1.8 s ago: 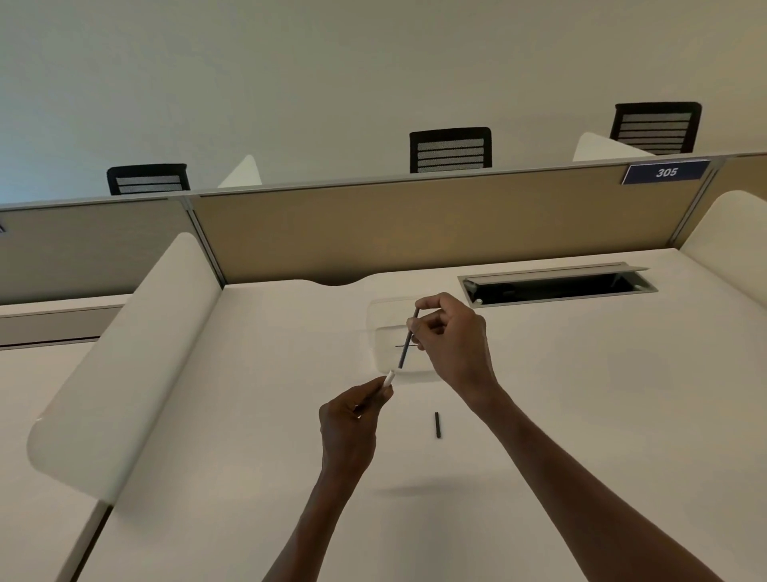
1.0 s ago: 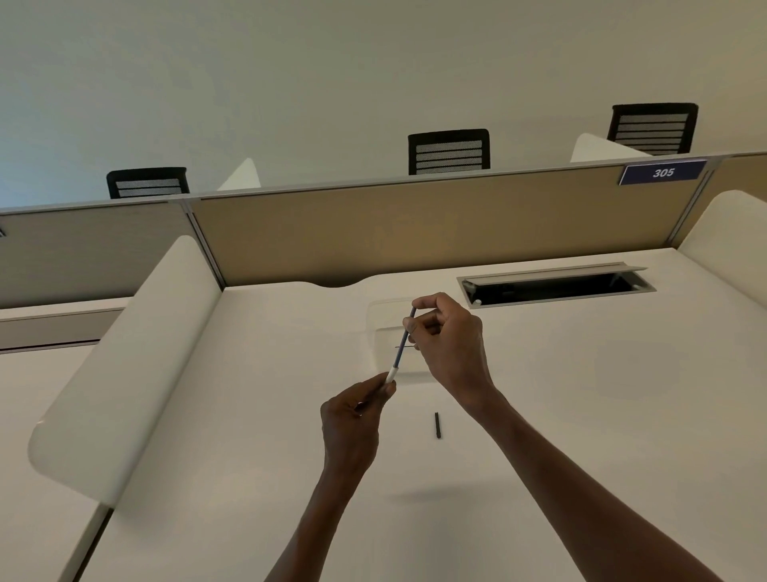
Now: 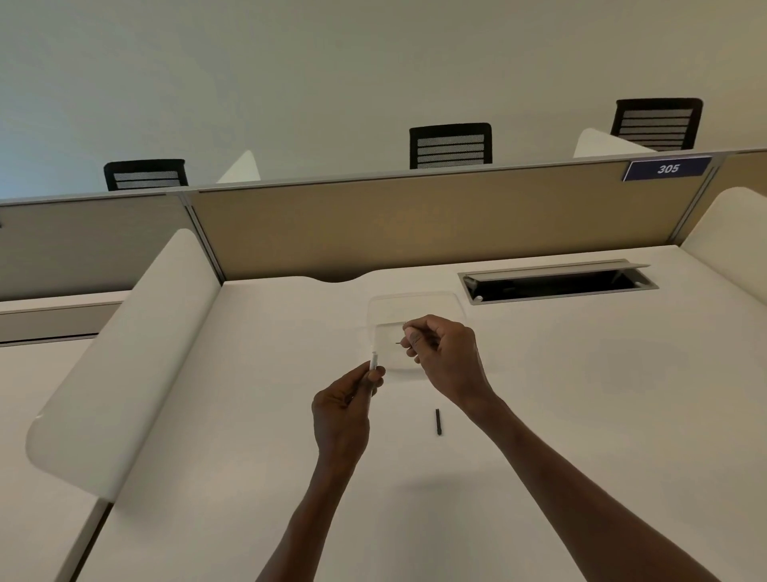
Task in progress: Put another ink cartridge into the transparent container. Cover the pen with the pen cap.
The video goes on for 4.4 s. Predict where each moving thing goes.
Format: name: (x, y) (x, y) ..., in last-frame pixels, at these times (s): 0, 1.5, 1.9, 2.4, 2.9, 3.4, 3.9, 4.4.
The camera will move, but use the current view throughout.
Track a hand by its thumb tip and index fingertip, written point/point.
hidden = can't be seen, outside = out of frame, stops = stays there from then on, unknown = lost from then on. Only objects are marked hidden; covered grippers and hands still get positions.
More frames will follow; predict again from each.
white pen with black cap: (372, 378) (364, 384) (362, 381) (366, 386) (368, 394) (361, 390) (341, 374) (332, 369)
short black pen end plug: (439, 421) (411, 368) (387, 352) (395, 359) hidden hidden hidden hidden
left hand: (372, 372)/(379, 364) (365, 376)/(370, 364) (366, 376)/(371, 362) (374, 384)/(380, 369) (378, 390)/(382, 374) (382, 390)/(379, 369) (353, 361)/(368, 371) (351, 366)/(360, 366)
right hand: (412, 330)/(406, 330) (415, 372)/(415, 374) (393, 350)/(394, 348) (405, 351)/(396, 350) (398, 373)/(393, 373) (398, 371)/(407, 386) (385, 367)/(388, 371) (382, 359)/(384, 393)

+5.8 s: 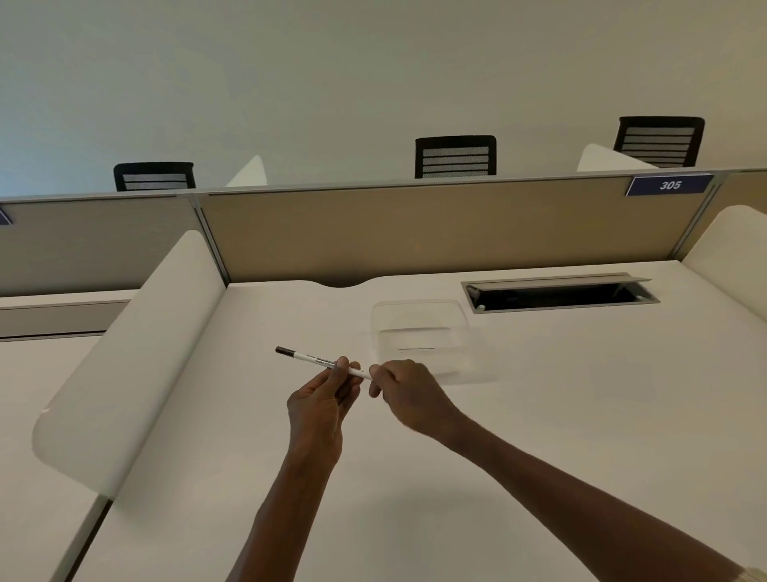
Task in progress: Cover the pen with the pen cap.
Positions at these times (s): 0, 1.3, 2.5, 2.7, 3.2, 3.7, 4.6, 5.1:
right hand: (378, 365)/(380, 394) (378, 376)/(381, 386) (369, 370)/(381, 382) (375, 371)/(391, 383) (368, 360)/(366, 388) (375, 366)/(380, 392) (374, 368)/(389, 379) (378, 363)/(379, 390)

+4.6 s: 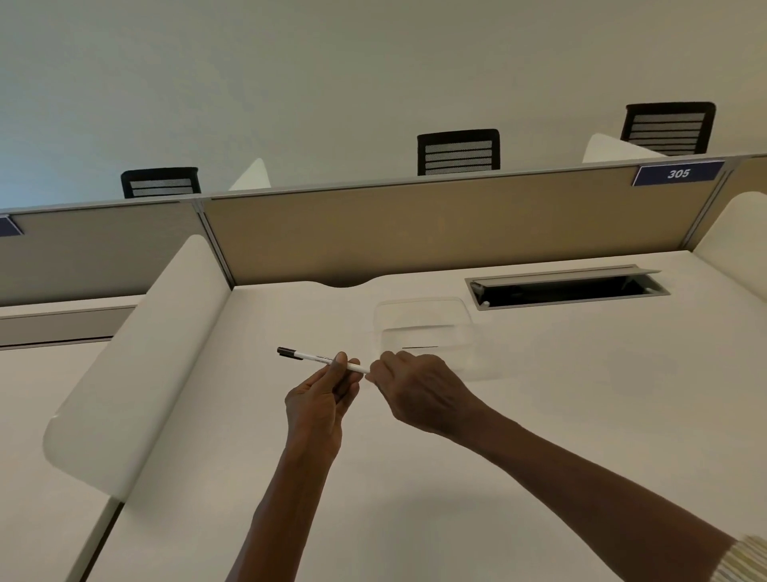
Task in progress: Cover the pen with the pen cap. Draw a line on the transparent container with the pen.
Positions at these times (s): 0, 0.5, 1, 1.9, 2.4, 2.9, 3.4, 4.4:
white pen with black cap: (326, 361) (326, 364) (330, 356) (366, 364) (411, 340) (432, 373) (429, 359) (444, 366)
short black pen end plug: hidden hidden hidden (396, 368) (438, 326) (442, 325) (441, 303) hidden
left hand: (343, 359)/(352, 362) (345, 364)/(358, 362) (347, 360)/(359, 355) (375, 358)/(386, 362) (382, 399)/(375, 395) (379, 438)/(346, 410) stops
right hand: (374, 369)/(390, 379) (378, 364)/(379, 390) (379, 383)/(387, 380) (383, 369)/(379, 355) (423, 329)/(424, 327) (438, 329)/(425, 326) (439, 305)/(421, 328) (439, 324)/(452, 353)

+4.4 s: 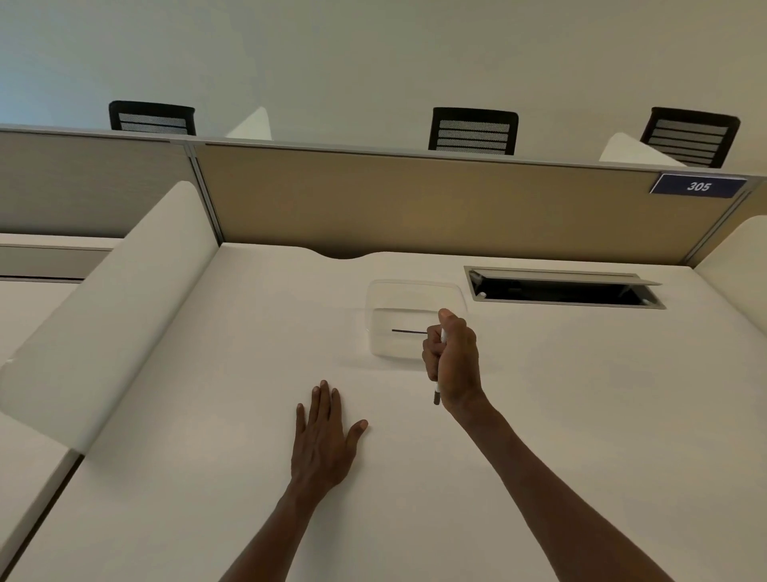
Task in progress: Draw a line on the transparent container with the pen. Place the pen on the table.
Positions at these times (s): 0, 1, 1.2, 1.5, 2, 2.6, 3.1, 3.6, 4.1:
white pen with black cap: (440, 359) (439, 357) (440, 357) (439, 358) (437, 358) (433, 359) (425, 354) (400, 386) (410, 411)
short black pen end plug: hidden hidden hidden hidden hidden (468, 320) (472, 329) (446, 395) (422, 458)
left hand: (361, 418)/(329, 387) (361, 419)/(330, 387) (360, 420)/(330, 387) (362, 420)/(329, 387) (361, 420)/(329, 387) (362, 397)/(348, 381) (378, 370)/(391, 377) (349, 368)/(354, 356) (362, 375)/(359, 358)
right hand: (440, 314)/(450, 347) (436, 319)/(443, 353) (438, 320)/(442, 353) (438, 322)/(445, 350) (440, 308)/(450, 347) (465, 309)/(457, 350) (467, 316)/(445, 336) (423, 397)/(421, 401) (419, 435)/(423, 445)

